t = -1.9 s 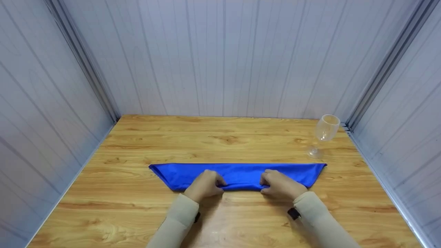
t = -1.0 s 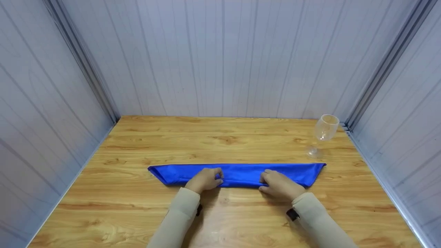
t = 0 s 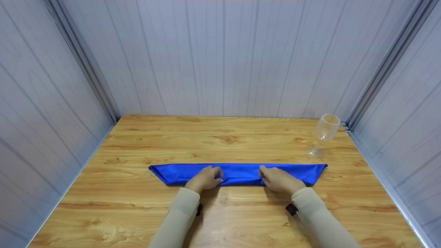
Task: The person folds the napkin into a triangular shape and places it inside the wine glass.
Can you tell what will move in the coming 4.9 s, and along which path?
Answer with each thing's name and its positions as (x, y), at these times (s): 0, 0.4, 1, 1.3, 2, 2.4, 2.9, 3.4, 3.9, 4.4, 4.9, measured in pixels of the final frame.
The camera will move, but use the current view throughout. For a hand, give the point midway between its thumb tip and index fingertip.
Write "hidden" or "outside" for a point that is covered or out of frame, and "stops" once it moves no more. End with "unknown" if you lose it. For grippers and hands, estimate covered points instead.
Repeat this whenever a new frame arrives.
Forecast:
left hand: (220, 178) (220, 178) (222, 180) (222, 180) (221, 180) (221, 181) (221, 185) (221, 188) (219, 187) (217, 182) (218, 179)
right hand: (259, 176) (259, 178) (259, 180) (258, 179) (259, 176) (259, 177) (259, 185) (260, 190) (260, 189) stops

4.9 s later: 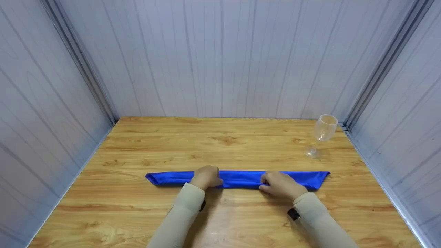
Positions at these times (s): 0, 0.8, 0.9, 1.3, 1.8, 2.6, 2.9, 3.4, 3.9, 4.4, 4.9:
left hand: (217, 180) (218, 179) (218, 179) (217, 179) (217, 179) (220, 178) (220, 180) (220, 186) (220, 188) (220, 183) (221, 179)
right hand: (259, 187) (258, 179) (259, 178) (258, 178) (261, 177) (260, 178) (257, 183) (258, 186) stops

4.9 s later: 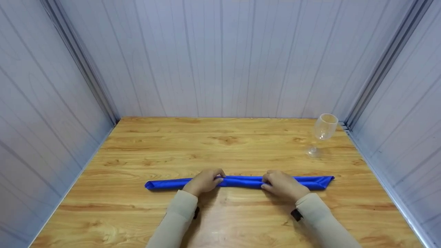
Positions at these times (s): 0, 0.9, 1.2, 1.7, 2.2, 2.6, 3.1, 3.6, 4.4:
left hand: (221, 178) (222, 177) (222, 176) (222, 175) (218, 176) (224, 174) (232, 179) stops
right hand: (260, 185) (260, 179) (259, 176) (259, 176) (261, 175) (258, 175) (259, 175) (259, 176) (251, 181)

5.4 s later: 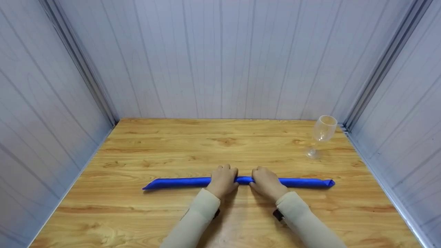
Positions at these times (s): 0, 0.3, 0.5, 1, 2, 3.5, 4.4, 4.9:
blue satin napkin: (243, 180) (243, 180) (243, 179) (243, 180) (242, 179) (245, 157) stops
left hand: (234, 179) (234, 178) (234, 178) (235, 178) (234, 179) (240, 158) (243, 147) (241, 140)
right hand: (251, 181) (251, 181) (251, 181) (248, 181) (247, 179) (249, 158) (252, 147) (248, 142)

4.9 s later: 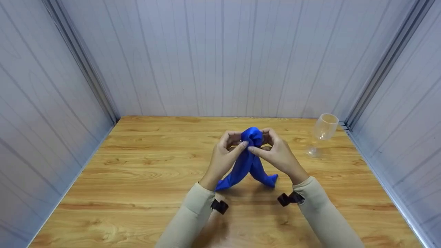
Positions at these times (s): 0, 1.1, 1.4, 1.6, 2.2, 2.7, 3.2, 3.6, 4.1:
blue satin napkin: (248, 155) (247, 158) (247, 158) (247, 159) (246, 160) (244, 159) (236, 160) (227, 158) (219, 158)
left hand: (243, 138) (248, 152) (252, 152) (253, 154) (255, 159) (253, 155) (240, 154) (230, 152) (222, 152)
right hand: (249, 140) (249, 146) (249, 146) (249, 146) (245, 144) (245, 144) (259, 147) (277, 149) (297, 148)

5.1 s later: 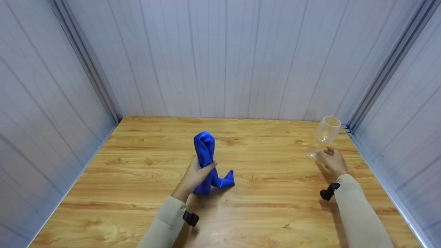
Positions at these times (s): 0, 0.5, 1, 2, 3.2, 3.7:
blue satin napkin: (206, 161) (204, 161) (203, 162) (201, 162) (186, 155) (186, 156)
clear wine glass: (325, 136) (325, 136) (325, 137) (324, 141) (303, 144) (284, 148)
left hand: (209, 155) (208, 155) (208, 156) (206, 158) (192, 150) (192, 150)
right hand: (321, 146) (321, 142) (316, 142) (315, 146) (296, 147) (276, 152)

